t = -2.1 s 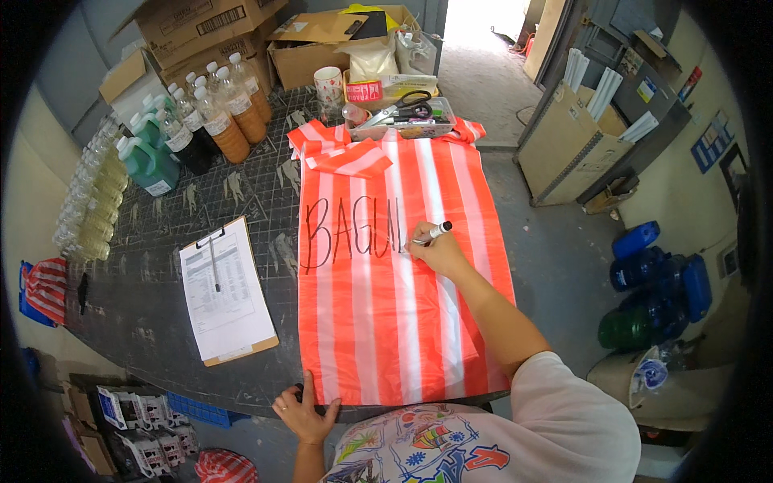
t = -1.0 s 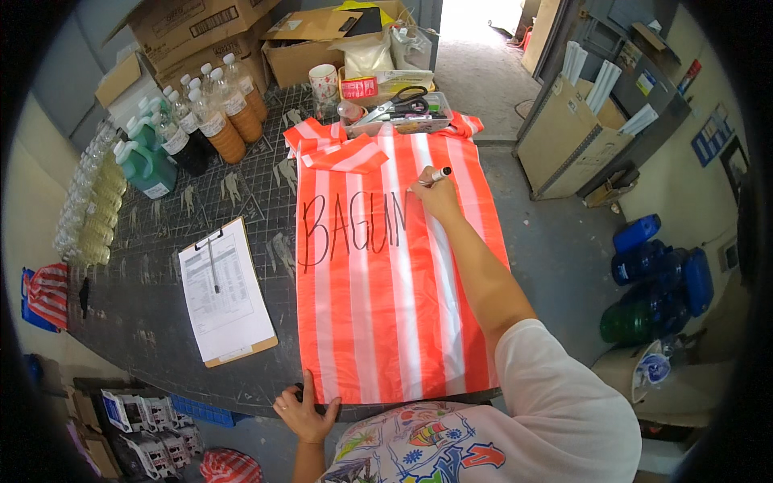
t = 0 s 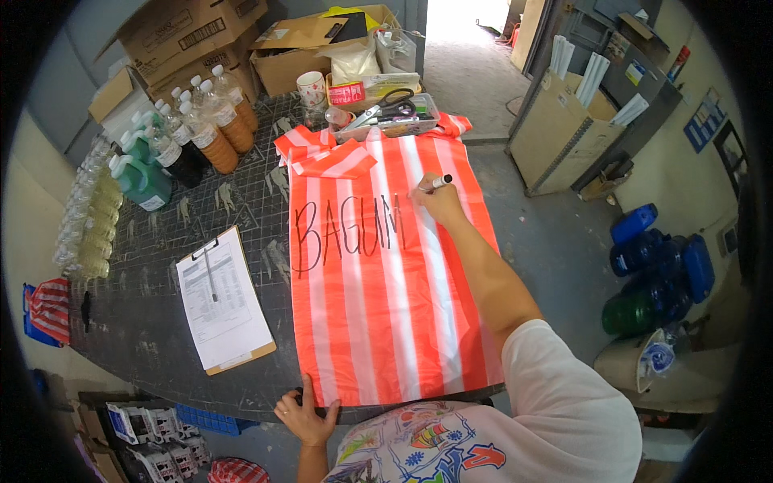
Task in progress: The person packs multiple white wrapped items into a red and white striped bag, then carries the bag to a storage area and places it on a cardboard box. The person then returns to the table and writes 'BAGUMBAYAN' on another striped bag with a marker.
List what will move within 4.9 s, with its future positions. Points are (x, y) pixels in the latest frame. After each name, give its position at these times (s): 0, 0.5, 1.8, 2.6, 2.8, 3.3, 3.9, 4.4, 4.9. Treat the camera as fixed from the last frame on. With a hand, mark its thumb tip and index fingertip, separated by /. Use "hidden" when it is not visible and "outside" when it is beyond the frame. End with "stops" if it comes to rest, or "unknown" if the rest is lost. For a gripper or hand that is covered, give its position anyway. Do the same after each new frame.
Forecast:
black marker: (437, 182) (444, 196) (461, 181) (458, 181) (460, 196) (455, 214) (463, 187) (474, 185) (489, 197)
right hand: (415, 193)/(421, 194) (415, 210)/(424, 212) (439, 189)/(447, 191) (438, 190)/(445, 192) (441, 205)/(448, 207) (435, 226)/(444, 226) (447, 192)/(456, 197) (456, 191)/(463, 193) (463, 203)/(469, 207)

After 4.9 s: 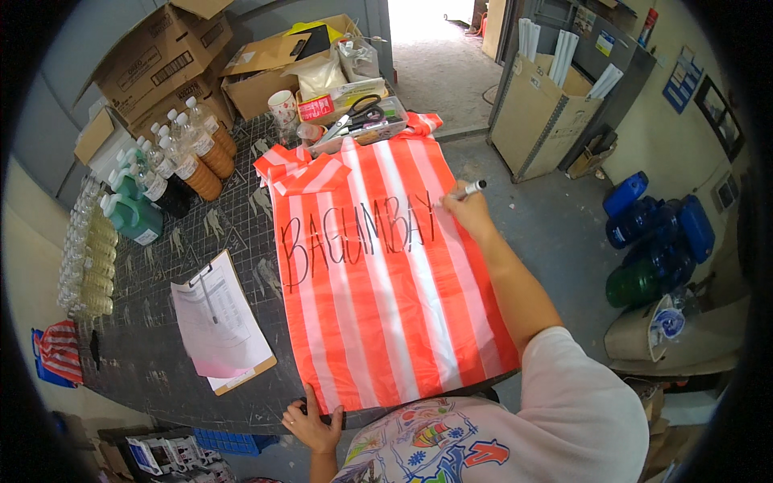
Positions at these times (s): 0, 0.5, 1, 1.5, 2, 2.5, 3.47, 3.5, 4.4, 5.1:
black marker: (466, 191) (463, 213) (464, 182) (462, 203) (467, 178) (487, 219) (492, 201) (490, 197) (534, 277) (320, 472)
black marker cap: (302, 407) (303, 408) (303, 407) (303, 407) (303, 407) (302, 407) (302, 413) (301, 413) hidden (286, 459)
left hand: (343, 406)/(306, 386) (342, 407)/(305, 386) (341, 407)/(306, 387) (342, 408)/(306, 387) (341, 407)/(305, 387) (341, 407)/(305, 387) (342, 411)/(304, 390) (342, 412)/(305, 391) (339, 409)/(291, 388) (308, 467)/(242, 428)
right hand: (441, 200)/(448, 203) (445, 226)/(450, 226) (443, 196)/(452, 196) (446, 216)/(453, 217) (451, 187)/(460, 188) (465, 227)/(473, 228) (474, 214)/(480, 216) (472, 207)/(478, 210) (506, 272)/(511, 271) (304, 465)/(311, 466)

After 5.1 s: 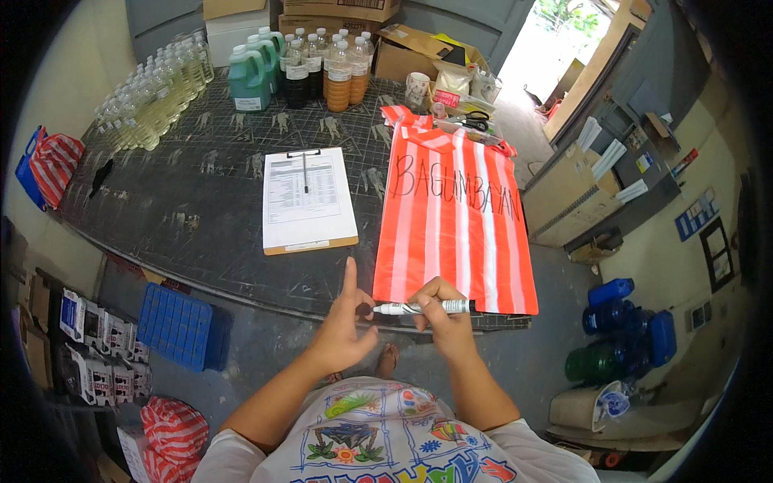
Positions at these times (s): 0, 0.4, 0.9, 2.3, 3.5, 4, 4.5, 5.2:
black marker: (425, 308) (425, 304) (454, 252) hidden hidden hidden hidden hidden
red and white striped bag with lettering: (454, 217) (454, 217) (454, 217) (455, 220) (451, 225) (453, 222) (532, 215) (517, 391)
black marker cap: (364, 310) (365, 297) (367, 285) hidden hidden hidden hidden hidden
left hand: (374, 331)/(344, 259) (400, 325)/(392, 262) (380, 289)/(370, 275) (376, 300)/(379, 284) (374, 311)/(383, 291) (381, 295)/(385, 287) (284, 233)/(266, 208) (285, 208)/(291, 219)
right hand: (416, 296)/(414, 304) (404, 295)/(412, 301) (445, 250)/(451, 257) (400, 309)/(401, 293) (424, 277)/(427, 274) (396, 311)/(399, 291) (589, 270)/(587, 268) (578, 385)/(570, 392)

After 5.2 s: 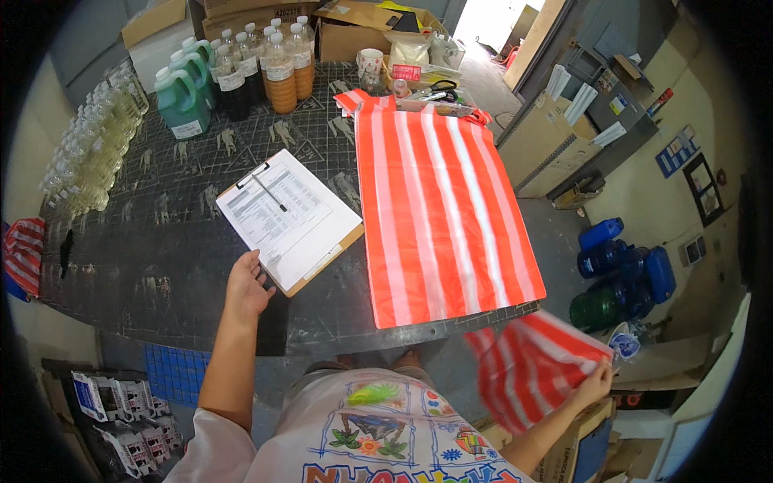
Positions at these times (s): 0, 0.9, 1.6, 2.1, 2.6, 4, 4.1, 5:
red and white striped bag with lettering: (534, 366) (567, 356) (551, 375) (577, 339) (350, 278) (616, 317) (615, 324) (611, 221)
brown clipboard with papers and pen: (289, 221) (273, 170) (422, 149) (436, 195) (436, 195) (436, 195) (436, 195) hidden
left hand: (255, 248)/(265, 253) (251, 195)/(235, 181) (385, 180)/(363, 164) (531, 373)/(542, 315) (235, 186)/(234, 173) (620, 179)/(622, 188) (623, 187)/(625, 195) (631, 153)/(628, 156)
right hand: (593, 357)/(587, 364) (604, 346)/(602, 348) (615, 380)/(611, 385) (573, 327)/(572, 333) (479, 338)/(483, 332) (599, 405)/(598, 390) (602, 405)/(600, 397) (620, 397)/(617, 396)

